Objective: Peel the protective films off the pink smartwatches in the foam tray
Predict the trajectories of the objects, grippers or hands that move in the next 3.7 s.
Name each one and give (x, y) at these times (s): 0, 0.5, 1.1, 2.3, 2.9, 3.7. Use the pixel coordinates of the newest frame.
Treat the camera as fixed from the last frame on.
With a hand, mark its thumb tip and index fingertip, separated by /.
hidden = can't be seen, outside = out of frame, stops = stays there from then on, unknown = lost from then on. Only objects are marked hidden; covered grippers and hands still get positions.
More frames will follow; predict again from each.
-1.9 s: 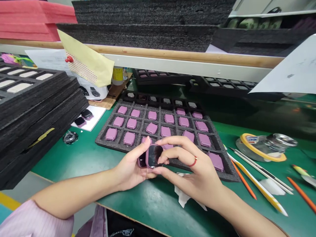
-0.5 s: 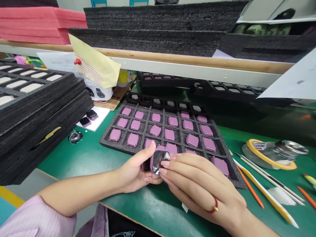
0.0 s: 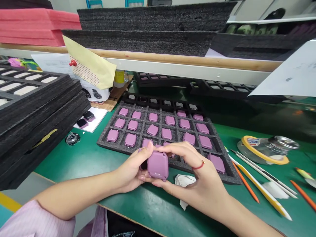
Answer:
pink smartwatch: (158, 165) (162, 149) hidden (160, 145) stops
pink smartwatch: (144, 164) (138, 149) (157, 159) (158, 162) (158, 162) (157, 165)
clear protective film: hidden (138, 148) (157, 159) (185, 130) (162, 160) hidden
left hand: (157, 141)/(160, 161) (140, 124)/(147, 149) (158, 137)/(166, 159) (157, 138)/(173, 159) (158, 139)/(166, 161) (156, 137)/(167, 161)
right hand: (153, 176)/(158, 151) (161, 152)/(162, 141) (161, 162)/(164, 165) (198, 138)/(206, 132) (192, 180)/(167, 174) (156, 173)/(159, 153)

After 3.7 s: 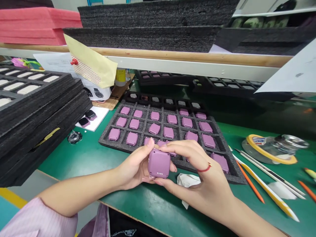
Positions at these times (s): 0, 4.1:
right hand: (157, 171)/(161, 151) (188, 96)/(190, 90)

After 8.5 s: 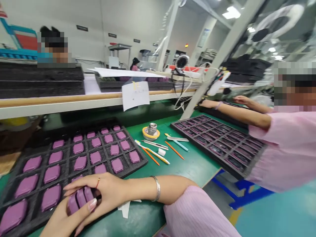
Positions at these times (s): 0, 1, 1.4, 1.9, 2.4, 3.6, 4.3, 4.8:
stack of three pink smartwatches: (80, 200) (81, 178) (85, 178) (83, 184) (91, 184) (88, 177) (89, 186) (84, 180)
orange plastic pry stick: (151, 156) (151, 156) (151, 156) (151, 156) (151, 156) (151, 156) (153, 148) (154, 143)
right hand: (78, 228)/(63, 190) (71, 208)/(63, 150) (76, 203)/(66, 149) (78, 202)/(68, 153) (93, 158)/(83, 138) (78, 196)/(80, 137) (135, 153)/(133, 153) (153, 146)/(148, 135)

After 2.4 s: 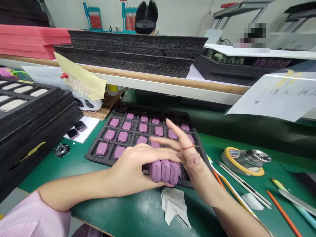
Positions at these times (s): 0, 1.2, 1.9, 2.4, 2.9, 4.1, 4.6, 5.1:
stack of three pink smartwatches: (164, 172) (167, 165) (151, 165) (150, 157) (155, 163) stops
orange plastic pry stick: (219, 180) (219, 180) (237, 178) (253, 177) outside (203, 180) (208, 192) (205, 182)
left hand: (176, 184)/(183, 163) (181, 192)/(173, 160) (162, 184)/(156, 142) (162, 173)/(159, 150) (164, 182)/(161, 158) (162, 184)/(162, 162) stops
right hand: (191, 156)/(168, 121) (151, 173)/(181, 122) (210, 169)/(204, 164) (249, 180)/(244, 158) (286, 146)/(281, 164) (162, 171)/(162, 175) stops

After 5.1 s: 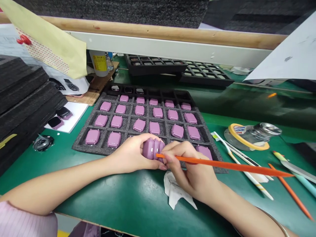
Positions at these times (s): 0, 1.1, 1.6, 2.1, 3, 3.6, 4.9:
orange plastic pry stick: (225, 165) (233, 166) stops
small white cotton pad: (259, 176) (263, 177) (272, 126) (157, 160) (160, 151) (157, 155) (204, 166)
right hand: (166, 157)/(167, 163) (256, 166)/(261, 169) (281, 123)/(279, 127) (162, 158)/(154, 160) (165, 150)/(158, 154) (161, 150)/(158, 153) (203, 166)/(209, 168)

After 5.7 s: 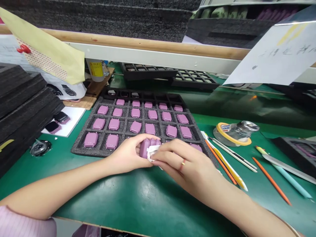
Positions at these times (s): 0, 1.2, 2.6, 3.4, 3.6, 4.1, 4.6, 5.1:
orange plastic pry stick: (221, 163) hidden (315, 121) (206, 160) (208, 173) (207, 170) (208, 164) (207, 150)
white wiping cloth: (154, 154) (165, 139) (259, 168) stops
right hand: (162, 156)/(157, 158) (169, 138)/(167, 140) (280, 118)/(271, 120) (159, 155)/(162, 159) (160, 157)/(162, 162) (159, 157)/(162, 163) (158, 155)/(163, 161) (170, 149)/(169, 153)

